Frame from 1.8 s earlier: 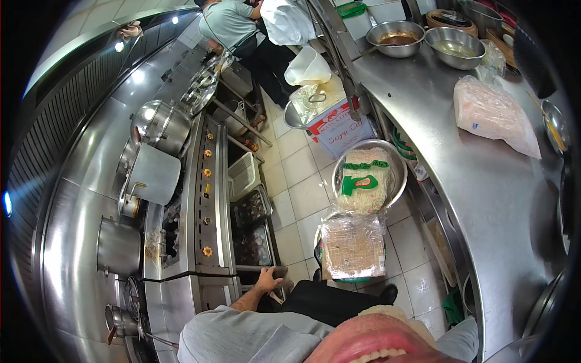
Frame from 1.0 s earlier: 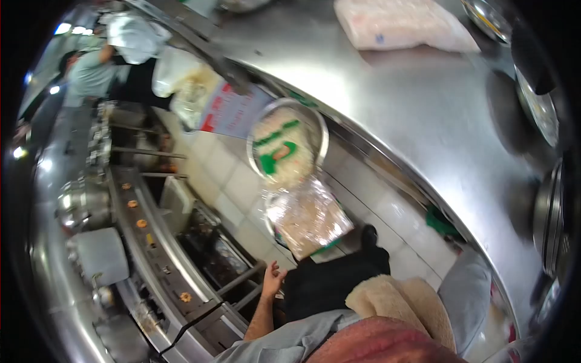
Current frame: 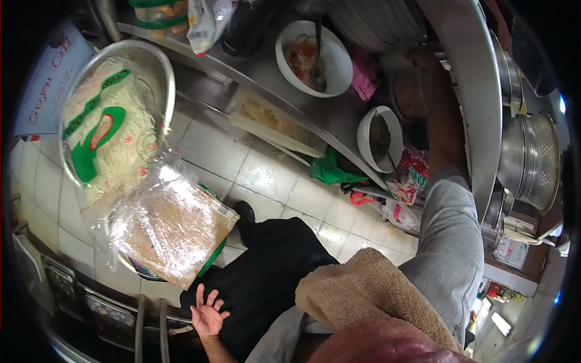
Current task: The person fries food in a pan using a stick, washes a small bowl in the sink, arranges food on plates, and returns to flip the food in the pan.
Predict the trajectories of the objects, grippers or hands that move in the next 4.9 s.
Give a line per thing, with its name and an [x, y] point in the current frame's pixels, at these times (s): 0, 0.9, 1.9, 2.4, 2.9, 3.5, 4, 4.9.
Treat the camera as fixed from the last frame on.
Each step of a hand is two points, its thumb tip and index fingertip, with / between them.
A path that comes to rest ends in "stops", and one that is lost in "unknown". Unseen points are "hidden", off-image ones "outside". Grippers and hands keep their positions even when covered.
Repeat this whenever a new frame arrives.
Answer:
left hand: [190, 306]/[200, 286] [191, 302]/[202, 286] outside/[238, 343] outside outside outside outside outside
right hand: [410, 47]/[408, 46] [373, 129]/[375, 128] [374, 123]/[376, 122] outside outside outside outside outside

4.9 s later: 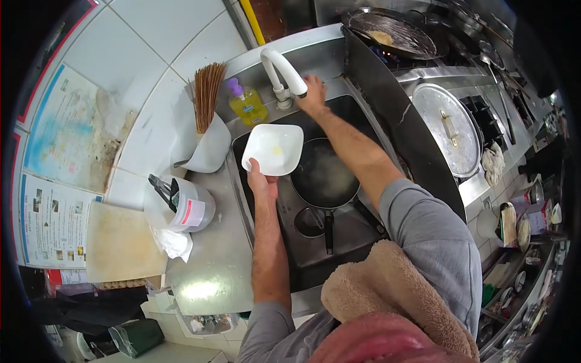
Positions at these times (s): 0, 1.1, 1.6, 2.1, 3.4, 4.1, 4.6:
small square white bowl: [273, 150] [311, 152] [334, 141] [339, 138] [326, 141] [323, 157] [334, 136]
left hand: [252, 158]/[259, 152] [326, 148]/[313, 133] [338, 159]/[332, 142] [324, 155]/[319, 139] [335, 147]/[325, 131] [313, 149]/[302, 135] [318, 144]/[300, 128]
right hand: [290, 90]/[294, 85] [325, 137]/[319, 137] [341, 138]/[337, 135] [347, 135]/[339, 136] [341, 139]/[333, 143] [325, 147]/[321, 144] [345, 139]/[343, 135]

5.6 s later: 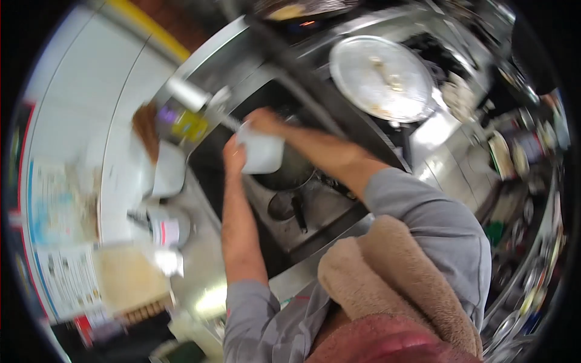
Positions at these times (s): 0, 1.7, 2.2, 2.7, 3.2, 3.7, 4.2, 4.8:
small square white bowl: [261, 150] [483, 46] [478, 51] stops
left hand: [241, 144]/[240, 132] [426, 126]/[408, 121] unknown
right hand: [252, 127]/[251, 124] [486, 56]/[483, 54] unknown

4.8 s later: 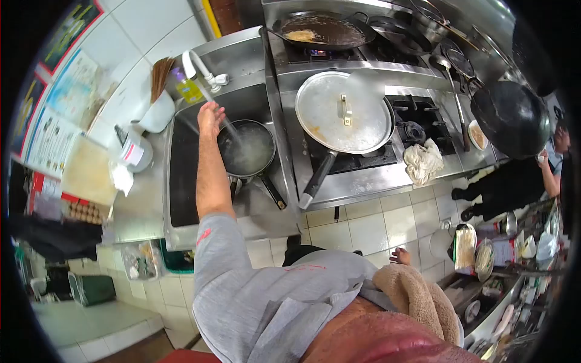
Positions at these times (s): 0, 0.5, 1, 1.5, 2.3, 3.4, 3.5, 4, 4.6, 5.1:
small square white bowl: [478, 135] [478, 135] [478, 135] [478, 135] [478, 135] [496, 173] [498, 187] [489, 269] [490, 307] [500, 301]
left hand: [213, 101]/[212, 101] [221, 76]/[234, 77] [216, 80]/[225, 73] [250, 75]/[248, 77] [290, 155]/[256, 158] [356, 113]/[338, 105] [385, 101]/[372, 87] [468, 168]/[470, 154] [466, 239]/[469, 230] [471, 233]/[473, 226]
right hand: [397, 248]/[395, 248] [377, 291]/[376, 290] [369, 307]/[367, 308] [381, 285]/[385, 284] [484, 150]/[479, 152] [496, 189]/[493, 186] [497, 203]/[494, 201] [477, 283]/[476, 280] [474, 318]/[474, 315] [483, 311]/[483, 310]

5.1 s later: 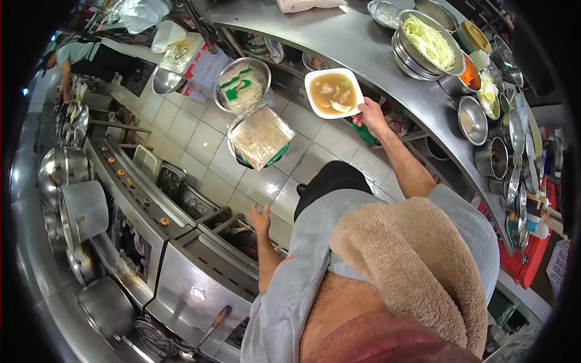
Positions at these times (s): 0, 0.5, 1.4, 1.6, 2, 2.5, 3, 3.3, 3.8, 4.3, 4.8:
small square white bowl: [334, 93] [323, 85] [322, 68] [322, 65] [315, 64] [310, 59] [310, 59] [310, 59] [310, 59] [310, 59] hidden
round white bowl of rice and vegetables with spoon: [315, 61] [315, 61] [308, 70] [297, 82] [284, 97] [294, 94] [316, 82] [324, 74] [335, 71] [340, 76] hidden
left hand: [268, 206]/[256, 204] [296, 128]/[287, 125] [306, 83]/[305, 82] [297, 99]/[295, 97] [285, 118]/[281, 114] [296, 115]/[295, 112] [321, 98]/[319, 97] [327, 92]/[324, 91] [346, 80]/[341, 81] [272, 226]/[273, 228] [330, 283]/[338, 279]
right hand: [359, 106]/[353, 104] [343, 101]/[340, 99] [359, 73]/[354, 72] [353, 73]/[348, 73] [332, 77]/[331, 76] [327, 69]/[328, 69] [355, 100]/[360, 99] [359, 105]/[364, 107] [364, 105]/[369, 108] [319, 129]/[316, 122] [266, 201]/[263, 197]

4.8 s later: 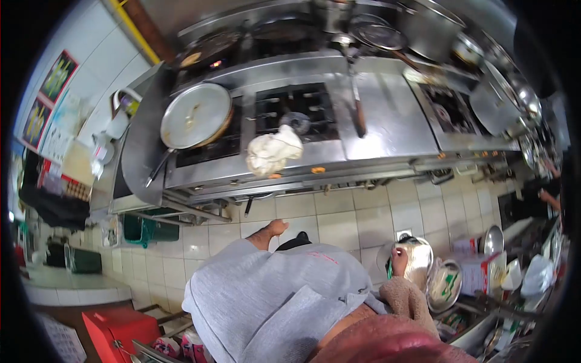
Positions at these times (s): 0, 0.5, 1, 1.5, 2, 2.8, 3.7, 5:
battered food on a stick: [191, 60] [191, 60] [191, 60] [191, 60] [191, 60] [190, 59] [210, 55] [214, 47]
left hand: [288, 223]/[282, 229] [241, 221]/[241, 226] [251, 238]/[253, 240] [226, 240]/[223, 244] [132, 224]/[131, 227] [127, 151]/[112, 153] [127, 152]/[114, 156] [205, 56]/[203, 46]
right hand: [393, 249]/[396, 249] [357, 76]/[356, 79] [346, 78]/[354, 72] [285, 85]/[287, 81] [199, 53]/[203, 46] [205, 56]/[205, 52] [224, 43]/[227, 43] [222, 45]/[223, 42]

